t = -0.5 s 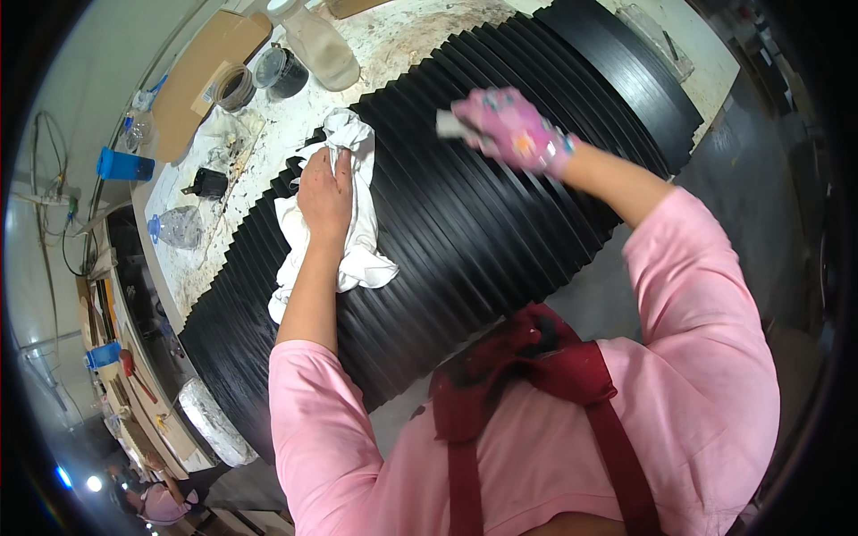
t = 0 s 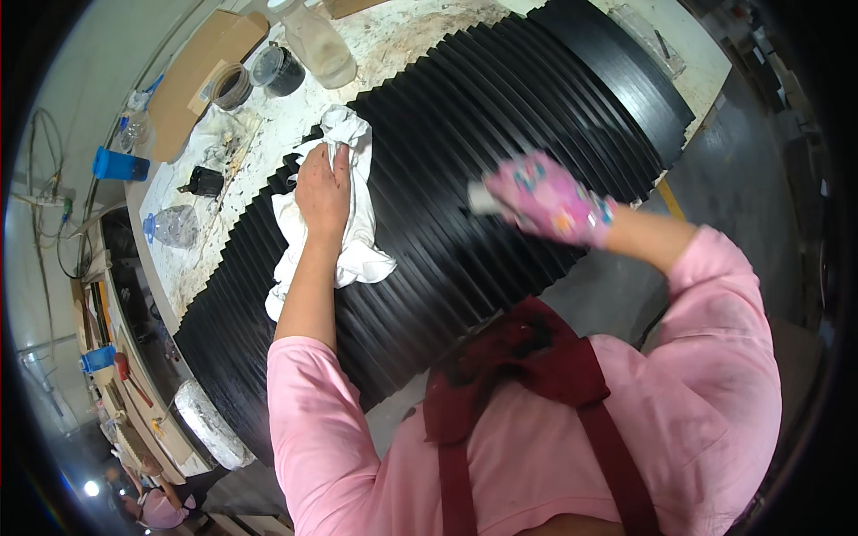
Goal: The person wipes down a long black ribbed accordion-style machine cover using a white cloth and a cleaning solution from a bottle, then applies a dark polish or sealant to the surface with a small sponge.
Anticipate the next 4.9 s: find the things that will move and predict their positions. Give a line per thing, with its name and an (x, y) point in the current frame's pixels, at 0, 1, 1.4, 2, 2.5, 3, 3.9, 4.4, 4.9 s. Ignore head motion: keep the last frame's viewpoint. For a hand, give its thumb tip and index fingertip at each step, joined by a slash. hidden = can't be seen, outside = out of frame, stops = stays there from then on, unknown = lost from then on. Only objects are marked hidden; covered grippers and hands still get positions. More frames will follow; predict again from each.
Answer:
white cloth: (349, 218) (338, 218) (343, 197) (355, 263) stops
small black-stained sponge: (484, 198) (549, 301) (544, 204) (217, 161) (223, 161) (212, 149) (198, 151) (204, 157) (212, 147)
thin black applicator stick: (184, 189) (184, 189) (184, 189) (184, 189) (201, 172) (183, 177) stops
left hand: (345, 148)/(329, 154) (336, 144)/(322, 147) (341, 145)/(318, 136) (191, 240)/(192, 234) (197, 172)/(197, 176) (171, 179)/(175, 184) stops
right hand: (506, 205)/(499, 186) (567, 297)/(552, 269) (570, 198)/(537, 191) (235, 143)/(227, 156) (233, 147)/(222, 159) (211, 162)/(216, 137) (196, 158)/(207, 149) (206, 159)/(212, 153) (207, 150)/(216, 145)

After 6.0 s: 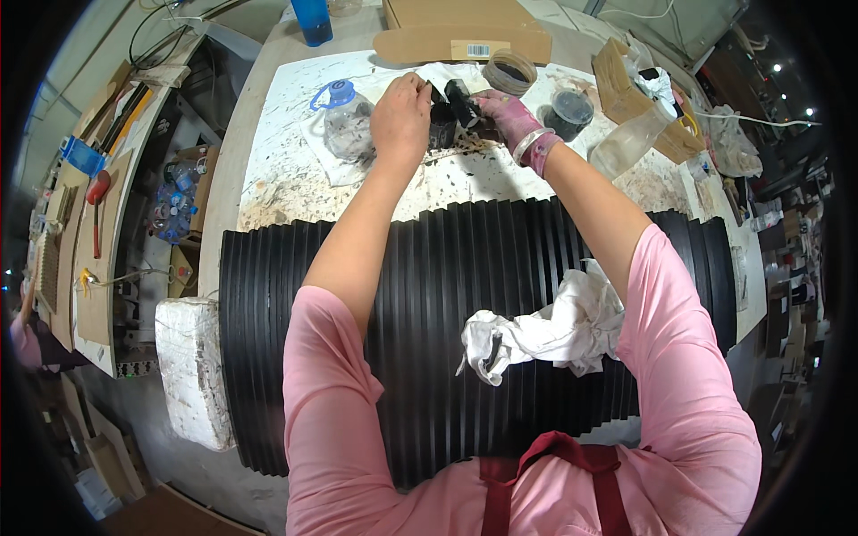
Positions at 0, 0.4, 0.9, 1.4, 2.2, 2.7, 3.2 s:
white cloth: (550, 331) (550, 331) (550, 331) (550, 331) (550, 331) (550, 331) (589, 300)
small black-stained sponge: (461, 103) (454, 114) (460, 102) (451, 103) (467, 105) (518, 151) (707, 266)
thin black applicator stick: (436, 94) (435, 98) (444, 94) (436, 96) (429, 106) (414, 101) (414, 101)
left hand: (429, 87)/(419, 91) (429, 84)/(420, 88) (438, 86)/(430, 88) (431, 89)/(424, 89) (424, 98)/(417, 100) (412, 97)/(392, 81) (594, 344)/(620, 305)
right hand: (470, 98)/(465, 101) (458, 109)/(459, 114) (465, 99)/(464, 103) (457, 96)/(459, 100) (473, 105)/(474, 102) (537, 160)/(529, 152) (710, 273)/(703, 261)

